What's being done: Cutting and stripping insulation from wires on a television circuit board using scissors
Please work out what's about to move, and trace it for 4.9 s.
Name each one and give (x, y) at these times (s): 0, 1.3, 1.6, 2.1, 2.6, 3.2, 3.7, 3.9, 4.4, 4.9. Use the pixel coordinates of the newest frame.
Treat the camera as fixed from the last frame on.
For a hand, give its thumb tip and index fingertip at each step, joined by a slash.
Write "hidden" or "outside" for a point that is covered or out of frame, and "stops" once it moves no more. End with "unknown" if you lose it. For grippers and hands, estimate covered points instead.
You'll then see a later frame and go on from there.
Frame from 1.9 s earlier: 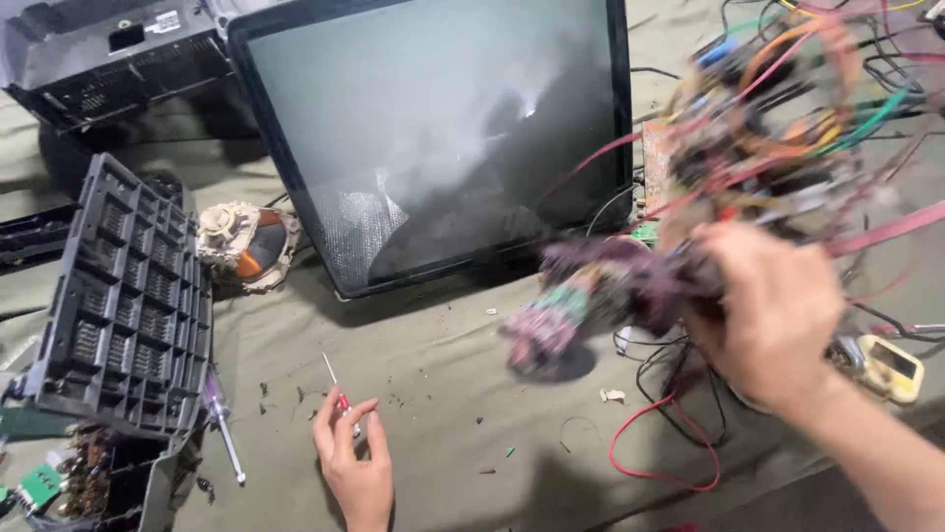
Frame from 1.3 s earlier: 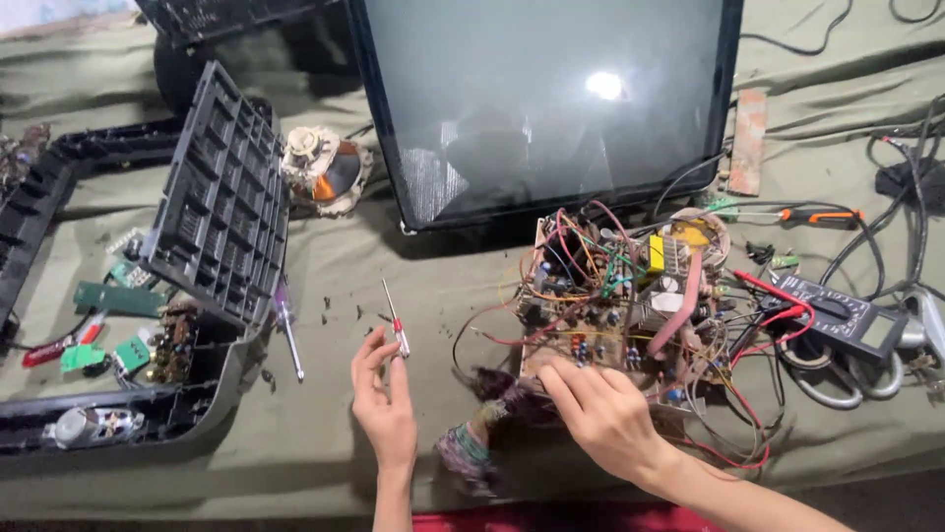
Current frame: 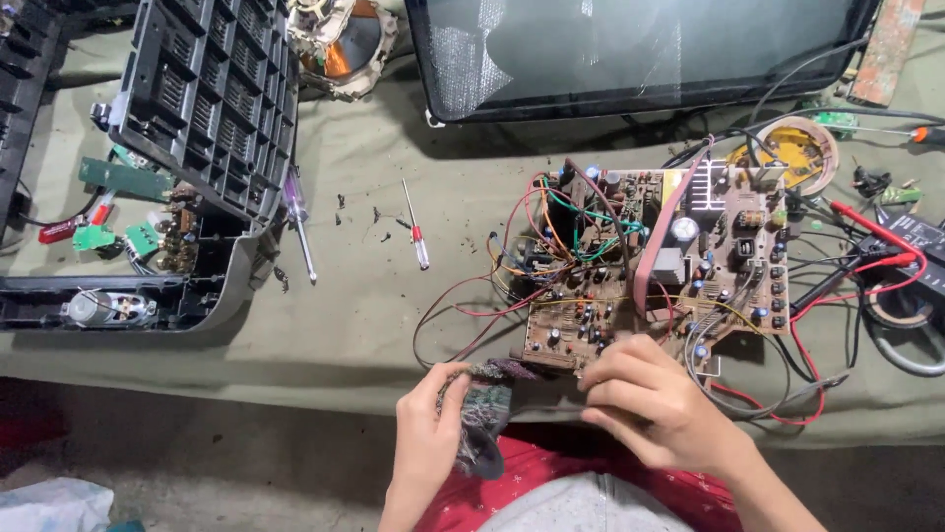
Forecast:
brown television circuit board with wires: (654, 269) (668, 259) (672, 258) (667, 259) stops
multicolored knitted cloth: (484, 414) hidden hidden hidden hidden hidden hidden (550, 437) (538, 410) (489, 419)
left hand: (464, 384)/(471, 373) (578, 385)/(586, 368) (566, 381)/(583, 368) (608, 391)/(602, 381) (590, 387)/(574, 403) (589, 390)/(574, 389) (587, 353)/(590, 343) (567, 339)/(567, 332) (541, 398)/(518, 360) (452, 416)/(446, 398)
right hand: (588, 414)/(591, 407) (607, 389)/(596, 361) (609, 389)/(598, 362) (606, 387)/(598, 367) (603, 384)/(594, 367) (604, 387)/(592, 364) (607, 385)/(593, 367) (605, 385)/(593, 366) (606, 366)/(596, 350) (609, 365)/(601, 363)

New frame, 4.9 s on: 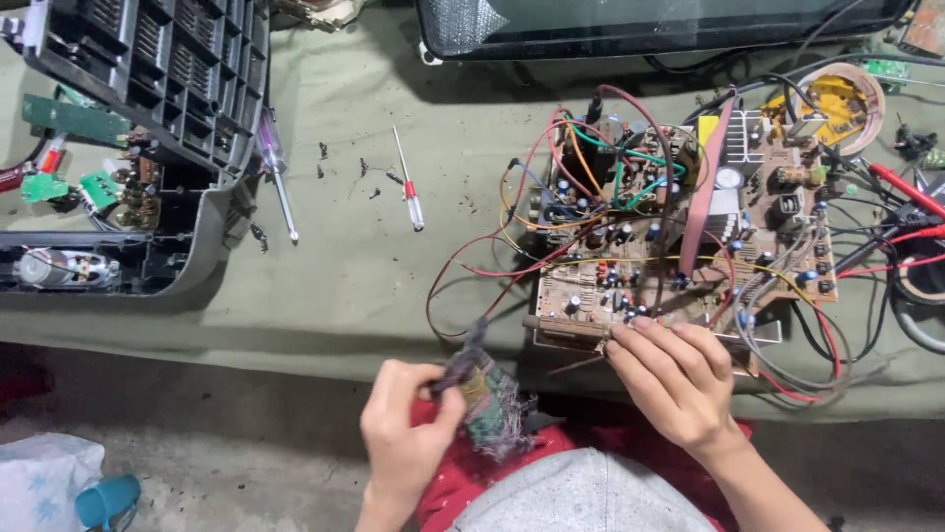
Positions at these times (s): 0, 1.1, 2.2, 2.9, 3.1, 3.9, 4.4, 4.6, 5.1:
brown television circuit board with wires: (682, 231) (654, 242) stops
multicolored knitted cloth: (487, 399) (397, 439) (434, 426) (460, 397) (469, 395) (483, 376) (463, 374) (309, 312) (271, 256)
dark rubber anode cap: hidden (473, 455) (521, 391) (590, 366) (595, 371) (582, 375) (599, 414) (542, 467) hidden
left hand: (448, 394)/(441, 376) (366, 401)/(359, 340) (476, 443)/(478, 439) (552, 421)/(553, 408) (556, 429)/(558, 416) (550, 428)/(543, 420) (497, 382)/(500, 374) (304, 278)/(310, 280) (511, 288)/(494, 230)
right hand: (618, 343)/(610, 341) (521, 402)/(511, 378) (561, 378)/(543, 381) (627, 377)/(609, 363) (637, 379)/(619, 368) (622, 381)/(604, 370) (645, 402)/(620, 394) (581, 445)/(566, 440) (627, 449)/(626, 439)

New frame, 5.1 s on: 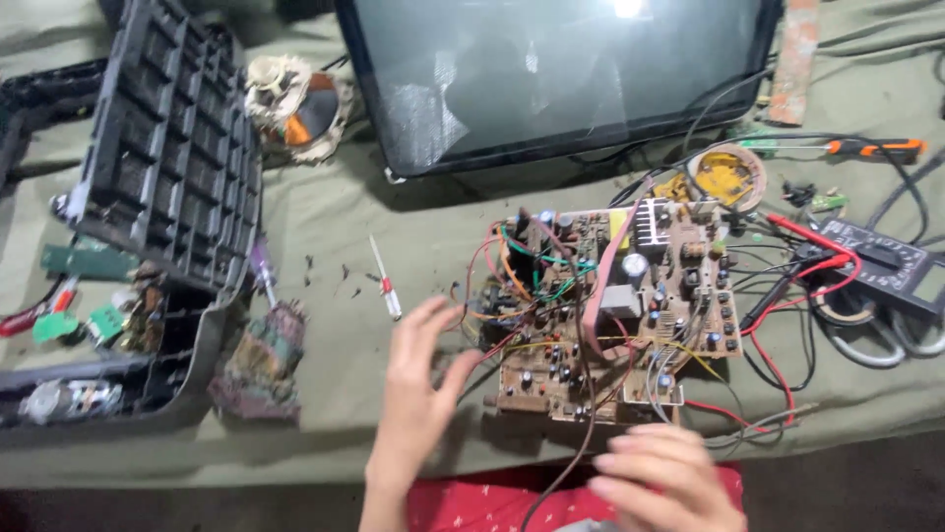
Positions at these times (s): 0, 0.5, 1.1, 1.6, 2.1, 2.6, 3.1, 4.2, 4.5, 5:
brown television circuit board with wires: (608, 307) (615, 313) (592, 318) (541, 340) (551, 338) (534, 333) (537, 323) (538, 322) (531, 325) (545, 329)
left hand: (479, 357)/(459, 309) (527, 331)/(515, 287) (498, 336)/(482, 308) (452, 394)/(439, 370) (470, 388)/(457, 362) (403, 378)/(413, 359) (405, 370)/(408, 345) (548, 462)/(487, 428) (531, 450)/(493, 425) (550, 429)/(516, 409)
right hand: (598, 491)/(595, 481) (756, 362)/(767, 336) (710, 363)/(703, 332) (658, 363)/(643, 336) (665, 363)/(663, 317) (633, 425)/(617, 348) (679, 404)/(622, 332) (632, 408)/(592, 338) (627, 406)/(596, 322) (621, 275)/(607, 287)

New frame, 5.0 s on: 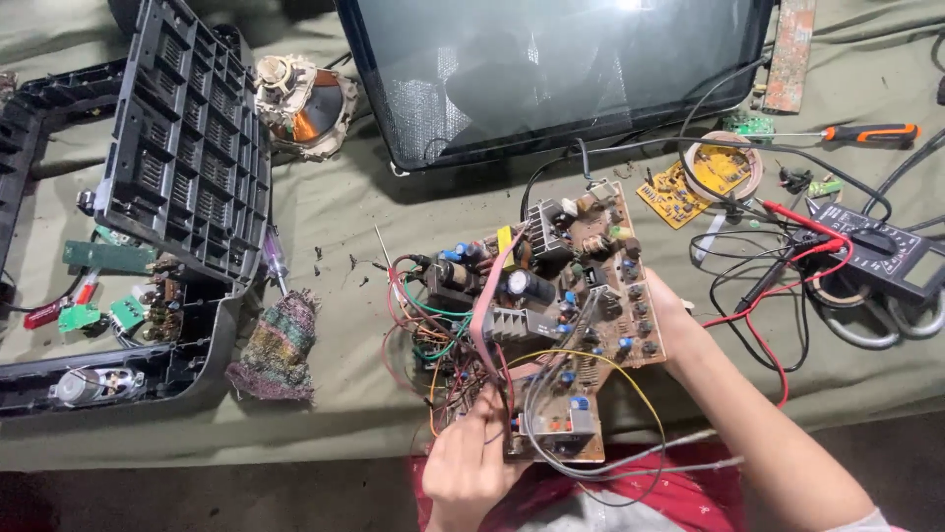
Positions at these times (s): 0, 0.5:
brown television circuit board with wires: (529, 318) (541, 333)
left hand: (523, 415)/(492, 395) (531, 439)/(502, 397)
right hand: (610, 264)/(595, 276) (653, 174)/(631, 160)

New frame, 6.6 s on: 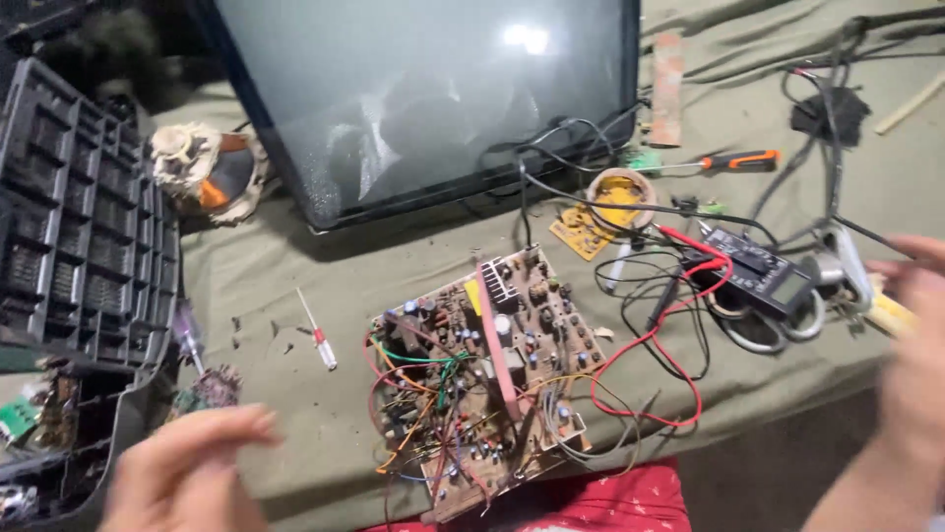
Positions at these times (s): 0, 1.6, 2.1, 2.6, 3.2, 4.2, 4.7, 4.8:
gray-handled scissors: (771, 318) hidden hidden (835, 434) (524, 517) (518, 517) (512, 519) (509, 522)
left hand: (228, 473)/(243, 422) (388, 452)/(395, 423) (405, 466)/(403, 447) (397, 460)/(393, 444) (403, 473)/(391, 464) (442, 484)/(431, 468) (436, 477)/(429, 468) (430, 476)/(424, 469)

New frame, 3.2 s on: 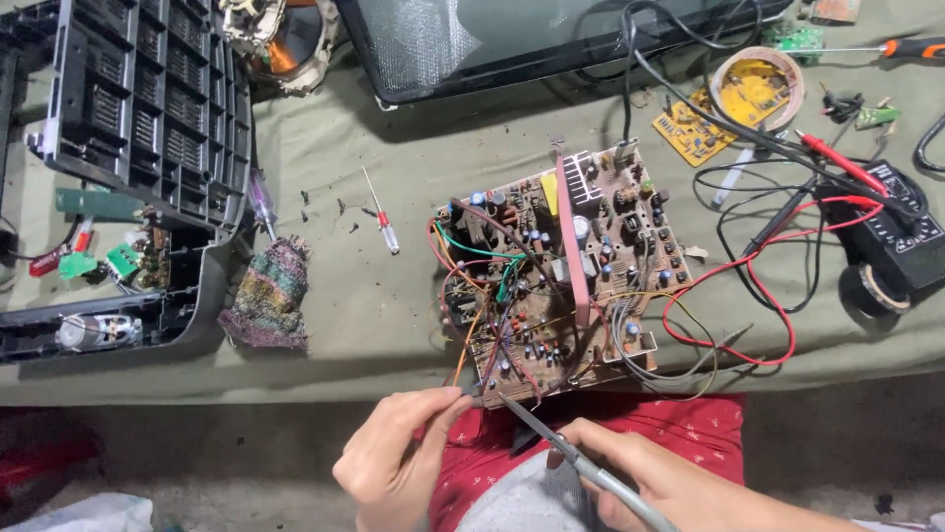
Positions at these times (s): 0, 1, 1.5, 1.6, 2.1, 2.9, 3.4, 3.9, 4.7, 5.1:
gray-handled scissors: (579, 461) (574, 461) (567, 462) (564, 464) (555, 453) (527, 461) (518, 451) (511, 482) (573, 417) (569, 417)
left hand: (462, 403)/(450, 392) (501, 418)/(492, 401) (494, 411)/(489, 401) (488, 409)/(484, 401) (444, 406)/(441, 397) (450, 395)/(445, 397) (461, 402)/(458, 399) (348, 408)/(345, 408) (403, 418)/(404, 404) (454, 350)/(445, 338)
right hand: (594, 499)/(560, 469) (578, 522)/(551, 458) (562, 518)/(552, 475) (557, 516)/(551, 479) (570, 481)/(535, 485) (560, 430)/(516, 523) (533, 423)/(506, 505) (517, 478)/outside (585, 413)/(542, 456) (576, 419)/(546, 453)

